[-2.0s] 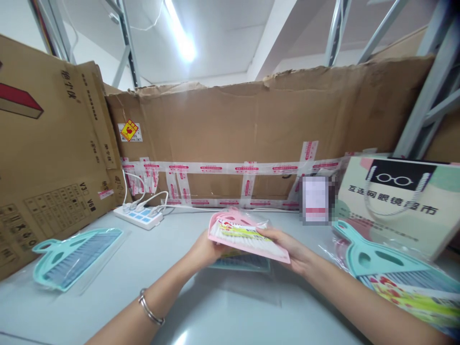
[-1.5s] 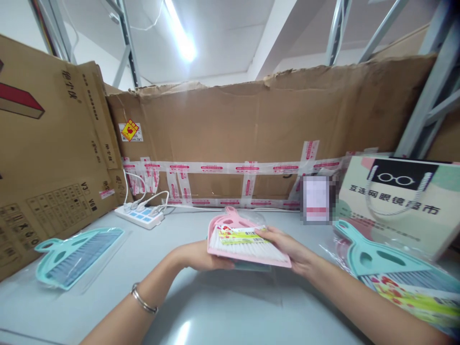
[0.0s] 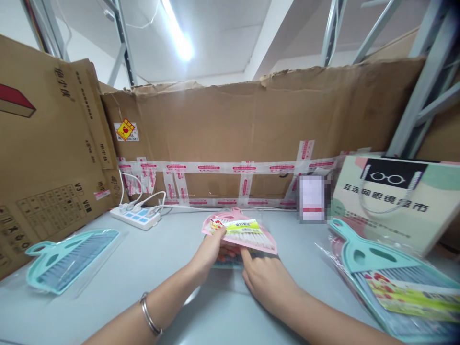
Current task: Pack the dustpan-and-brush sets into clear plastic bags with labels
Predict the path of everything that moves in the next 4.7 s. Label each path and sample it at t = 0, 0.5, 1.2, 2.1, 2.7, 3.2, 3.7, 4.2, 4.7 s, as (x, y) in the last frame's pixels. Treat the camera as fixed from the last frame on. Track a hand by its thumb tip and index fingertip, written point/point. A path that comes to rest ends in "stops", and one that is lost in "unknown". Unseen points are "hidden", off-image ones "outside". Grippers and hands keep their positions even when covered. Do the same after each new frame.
pink dustpan: (241, 233) (238, 229) (232, 223) (237, 220) (237, 229) (235, 225) (242, 220) (240, 219) (236, 224)
pink brush with white bristles: (241, 230) (238, 226) (232, 221) (236, 213) (234, 222) (233, 221) (238, 216) (237, 215) (234, 220)
clear plastic bag: (241, 229) (239, 225) (236, 219) (242, 214) (239, 222) (238, 213) (237, 207) (238, 208) (236, 213)
yellow-green paper label: (234, 227) (233, 226) (213, 216) (235, 227) (234, 230) (238, 236) (254, 227) (256, 228) (246, 236)
left hand: (226, 228)/(239, 243) (227, 228)/(238, 249) (209, 222)/(218, 221) (224, 227)/(231, 223) (210, 208)/(217, 227) (225, 228)/(225, 224) (220, 216)/(210, 227) (237, 231)/(237, 234) (234, 226)/(235, 221)
right hand: (251, 267)/(242, 253) (249, 260)/(240, 250) (248, 249)/(246, 245) (259, 219)/(259, 214) (255, 226)/(255, 220) (247, 231)/(248, 224) (254, 227)/(260, 214) (254, 228)/(261, 216) (249, 234)/(251, 222)

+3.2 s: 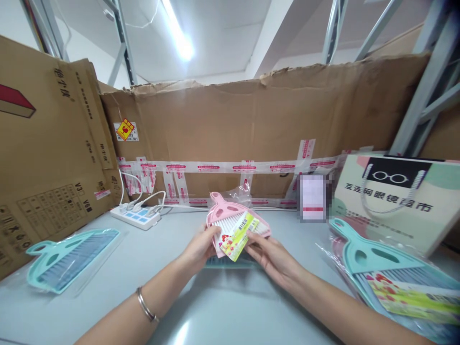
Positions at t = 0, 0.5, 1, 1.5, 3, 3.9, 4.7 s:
yellow-green paper label: (237, 236) (254, 227) (255, 227) (246, 235) (240, 221) (247, 212) (272, 208)
left hand: (224, 227)/(225, 223) (220, 215)/(209, 227) (236, 231)/(237, 233) (233, 226)/(235, 221) (232, 222)/(236, 218) (224, 217)/(232, 217) (221, 214)/(230, 216)
right hand: (246, 231)/(248, 224) (254, 227)/(260, 213) (254, 228)/(261, 216) (248, 234)/(250, 222) (236, 264)/(238, 227) (262, 232)/(246, 224) (278, 213)/(271, 202)

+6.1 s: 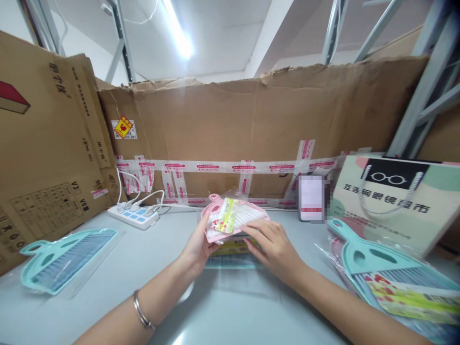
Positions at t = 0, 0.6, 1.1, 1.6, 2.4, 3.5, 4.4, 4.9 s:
pink dustpan: (234, 218) (245, 225) (232, 228) (231, 230) (234, 236) (231, 268) (239, 275) (243, 272)
pink brush with white bristles: (233, 215) (243, 221) (231, 225) (230, 227) (234, 232) (231, 259) (238, 264) (240, 262)
clear plastic bag: (234, 215) (245, 219) (232, 226) (231, 228) (235, 236) (234, 265) (242, 273) (245, 269)
yellow-green paper label: (226, 217) (237, 222) (238, 225) (242, 227) hidden (241, 273) (246, 272) (245, 269)
left hand: (211, 211)/(221, 215) (226, 218)/(236, 220) (232, 225)/(238, 235) (239, 252)/(239, 259) (239, 253)/(239, 277) (217, 293)/(215, 323) (242, 313)/(247, 315) (241, 312)/(245, 297)
right hand: (250, 238)/(240, 231) (260, 242)/(253, 245) (255, 237)/(250, 246) (256, 237)/(246, 242) (250, 255)/(241, 252) (250, 312)/(255, 327) (270, 321)/(279, 332) (293, 300)/(298, 309)

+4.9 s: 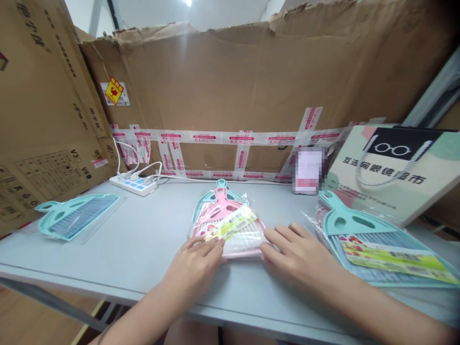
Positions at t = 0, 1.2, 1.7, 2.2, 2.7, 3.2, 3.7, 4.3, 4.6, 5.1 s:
pink dustpan: (226, 227) (235, 239) (223, 218) (214, 191) (222, 186) (239, 199) (261, 189) (305, 163) (288, 172) (222, 204)
pink brush with white bristles: (225, 219) (231, 225) (221, 208) (211, 187) (220, 183) (236, 197) (258, 189) (301, 162) (285, 172) (221, 201)
clear plastic bag: (229, 225) (235, 231) (229, 209) (217, 187) (225, 184) (235, 191) (194, 166) (174, 180) (186, 182) hidden
yellow-green paper label: (229, 225) (238, 242) (227, 232) (216, 188) (232, 181) (252, 202) (268, 196) (280, 205) stops
teal dustpan: (216, 199) (216, 199) (216, 199) (216, 199) (216, 199) (216, 199) (216, 199) (216, 199) (240, 208) (244, 212)
teal brush with blue bristles: (217, 197) (217, 197) (217, 197) (217, 197) (217, 197) (217, 197) (217, 197) (217, 197) (238, 204) hidden
clear plastic bag: (220, 217) (220, 217) (220, 217) (220, 217) (220, 217) (220, 217) (220, 217) (220, 217) (243, 215) hidden
yellow-green paper label: (227, 208) (227, 208) (227, 208) (227, 208) (227, 208) (227, 208) (227, 208) (227, 208) (242, 209) hidden
left hand: (221, 256)/(226, 246) (206, 245)/(200, 253) (211, 199)/(215, 196) (198, 183)/(199, 184) (214, 191)/(208, 190) (214, 187)/(218, 197) (176, 184)/(175, 181) (196, 196)/(194, 189) (223, 207)/(215, 203) (204, 185)/(209, 173)
right hand: (266, 247)/(270, 255) (268, 249)/(277, 243) (259, 220)/(258, 223) (257, 193)/(255, 196) (247, 195)/(250, 190) (253, 196)/(252, 188) (274, 189)/(273, 180) (313, 175)/(319, 169) (294, 177)/(305, 171) (246, 199)/(247, 187)

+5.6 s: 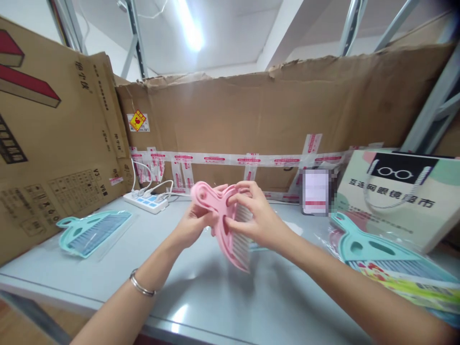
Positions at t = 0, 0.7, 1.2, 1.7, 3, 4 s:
pink dustpan: (229, 222) (179, 212) (184, 211) stops
pink brush with white bristles: (231, 218) (215, 209) (213, 214) (218, 197) (251, 232) (251, 232)
teal dustpan: (264, 232) (264, 232) (264, 232) (269, 218) (244, 189) (250, 193)
teal brush with blue bristles: hidden (258, 222) (258, 222) (264, 215) (230, 193) (248, 197)
clear plastic bag: hidden (263, 236) (263, 236) (268, 228) (238, 200) hidden
yellow-green paper label: hidden (265, 228) (265, 228) (271, 234) (277, 230) (277, 230)
left hand: (223, 213)/(226, 196) (172, 231)/(173, 228) (192, 227)/(199, 220) (207, 216)/(209, 209) (219, 191)/(216, 195) unknown
right hand: (222, 221)/(222, 212) (216, 223)/(207, 222) (256, 204)/(254, 198) (262, 197)/(267, 201) (262, 185)/(265, 182) (266, 198)/(277, 199)

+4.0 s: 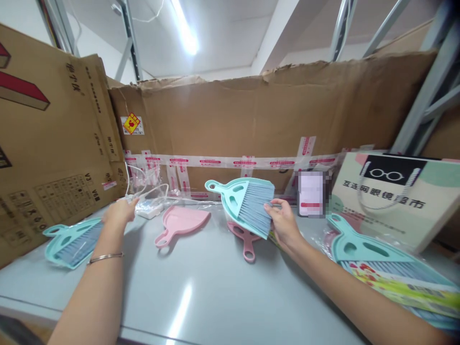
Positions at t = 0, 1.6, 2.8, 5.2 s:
teal dustpan: (247, 204) (213, 218) (191, 218) (187, 216)
teal brush with blue bristles: (245, 202) (244, 202) (239, 227) (239, 227)
teal dustpan-and-brush set: (385, 266) (385, 266) hidden (265, 203)
right hand: (264, 203)/(275, 203) (246, 206)/(246, 203) unknown

